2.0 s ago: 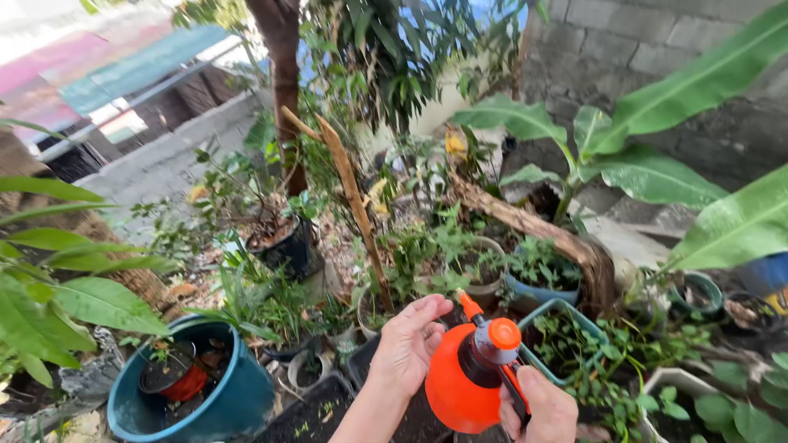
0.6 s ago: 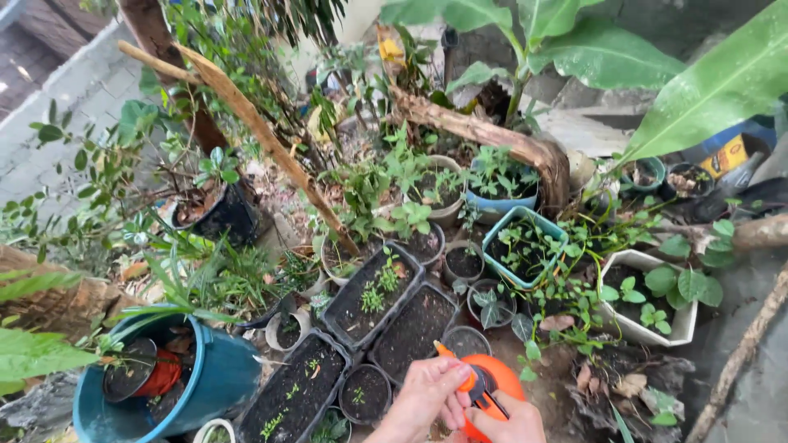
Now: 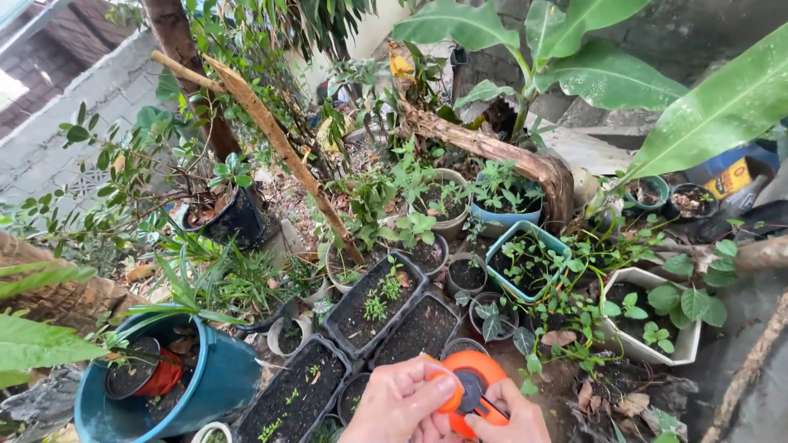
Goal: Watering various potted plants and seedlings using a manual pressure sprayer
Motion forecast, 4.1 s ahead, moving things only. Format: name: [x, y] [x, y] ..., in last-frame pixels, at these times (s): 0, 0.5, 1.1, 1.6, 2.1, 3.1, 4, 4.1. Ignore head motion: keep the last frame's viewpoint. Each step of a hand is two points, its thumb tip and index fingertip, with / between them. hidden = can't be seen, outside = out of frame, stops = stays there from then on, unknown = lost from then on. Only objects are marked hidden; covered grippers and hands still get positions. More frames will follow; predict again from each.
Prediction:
orange pressure sprayer: [472, 388] [491, 395] [482, 383] [474, 383] [479, 378] [479, 367] stops
left hand: [452, 379]/[458, 387] [478, 369]/[483, 379] [470, 373]/[477, 382] [461, 358]/[468, 367] [468, 357]/[473, 369] [471, 343]/[470, 352] [467, 336]/[470, 347] [464, 325]/[465, 339]
right hand: [472, 420]/[491, 409] [478, 407]/[486, 374] [463, 406]/[480, 370] [467, 404]/[475, 365] [461, 389]/[470, 354] [466, 382]/[477, 344] stops

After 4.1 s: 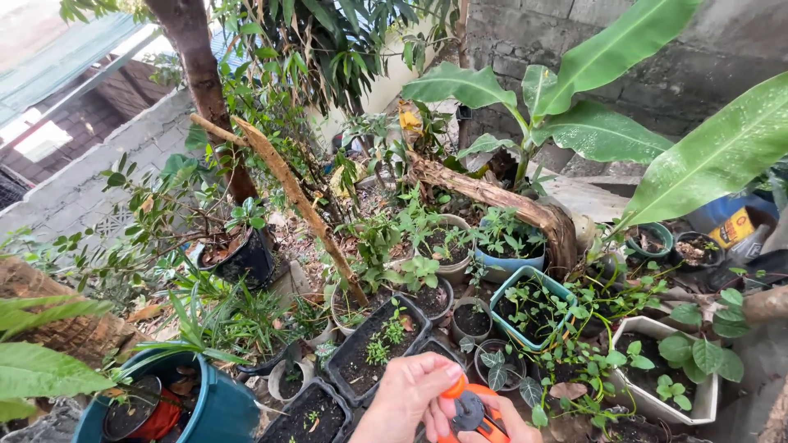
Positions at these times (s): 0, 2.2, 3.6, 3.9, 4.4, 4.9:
orange pressure sprayer: [475, 412] outside hidden hidden hidden hidden
left hand: [462, 368]/[464, 383] outside unknown
right hand: [464, 431]/[473, 391] outside unknown

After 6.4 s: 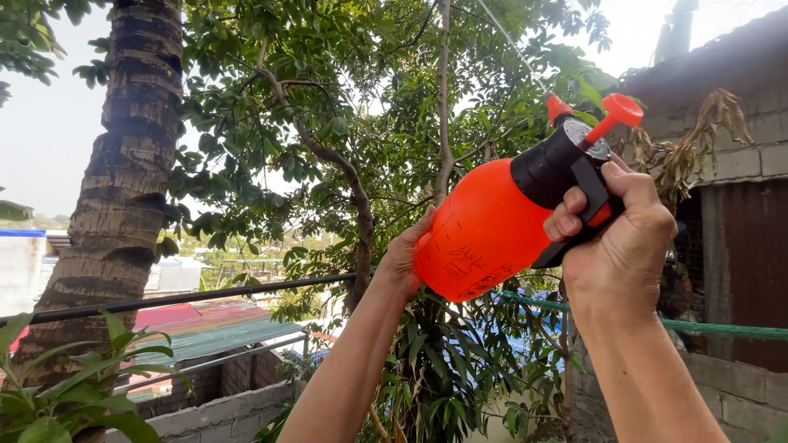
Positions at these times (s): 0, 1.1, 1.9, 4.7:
orange pressure sprayer: [505, 215] [591, 249] [626, 246] outside
left hand: [433, 210]/[442, 216] [512, 239]/[520, 244] [540, 232]/[548, 236] outside
right hand: [607, 171]/[601, 173] [703, 207]/[702, 213] [770, 214]/[767, 226] outside

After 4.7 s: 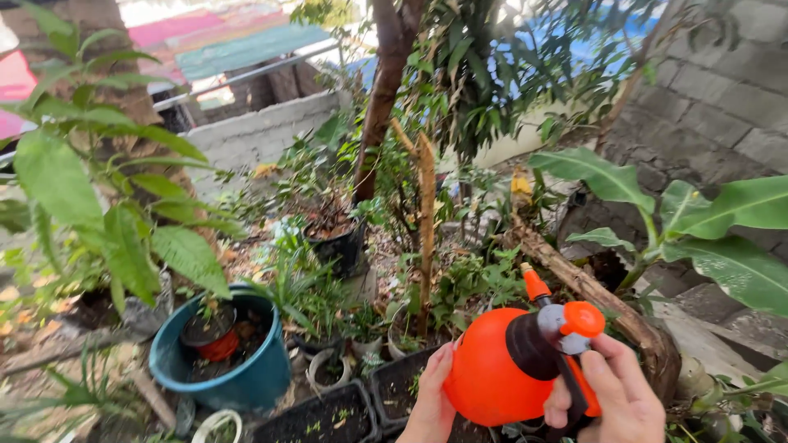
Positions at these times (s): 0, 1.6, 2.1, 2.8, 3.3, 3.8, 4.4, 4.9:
orange pressure sprayer: [515, 362] outside outside outside outside outside outside outside
right hand: [591, 356]/[586, 337] [560, 441]/[547, 410] outside/[544, 419] outside/[516, 441] outside outside outside/[461, 441] outside/[471, 430]

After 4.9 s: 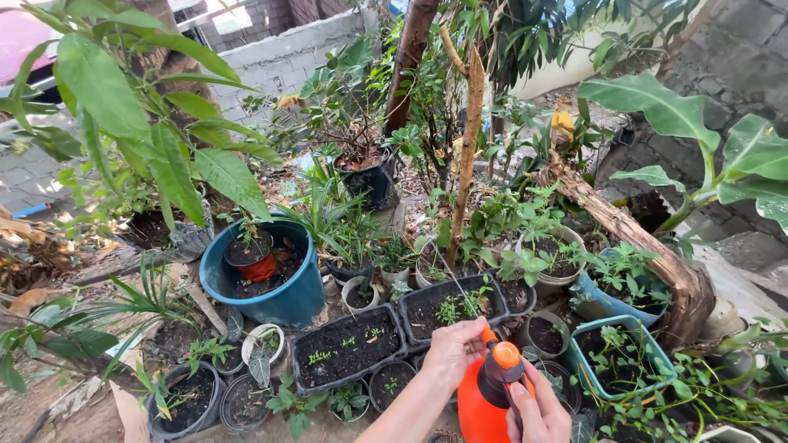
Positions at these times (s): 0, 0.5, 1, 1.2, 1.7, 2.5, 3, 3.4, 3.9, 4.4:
left hand: [484, 319]/[483, 327] [484, 321]/[497, 328] [486, 327]/[484, 330] [487, 324]/[495, 332] [488, 321]/[502, 322] [464, 323]/[474, 332] [467, 319]/[476, 332] [475, 318]/[483, 329] [478, 321]/[486, 328] [472, 317]/[482, 322]

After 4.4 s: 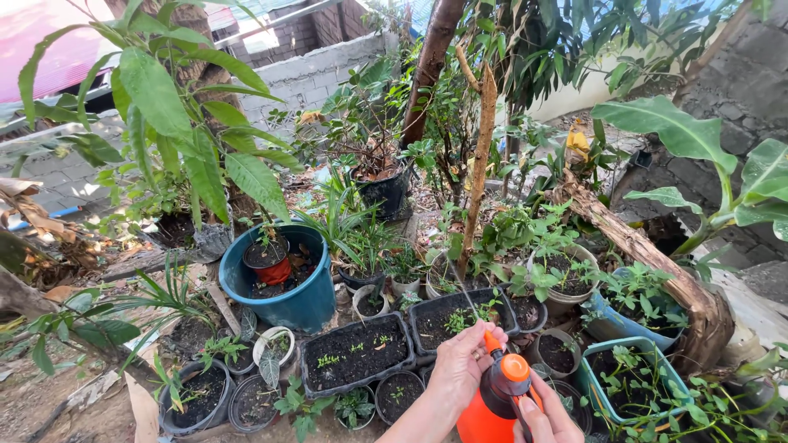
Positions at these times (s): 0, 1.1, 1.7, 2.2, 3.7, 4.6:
orange pressure sprayer: [495, 404] [442, 382] outside [410, 436] [465, 419] outside
left hand: [484, 321]/[494, 327] [289, 339]/[299, 337] [282, 335]/[295, 331] [362, 356]/[372, 354] [467, 359]/[470, 354] [386, 413]/[397, 405]
right hand: [524, 399]/[522, 370] [476, 370]/[480, 342] [486, 431]/[500, 409] [435, 416]/[442, 390] [485, 398]/[481, 371] outside/[413, 437]

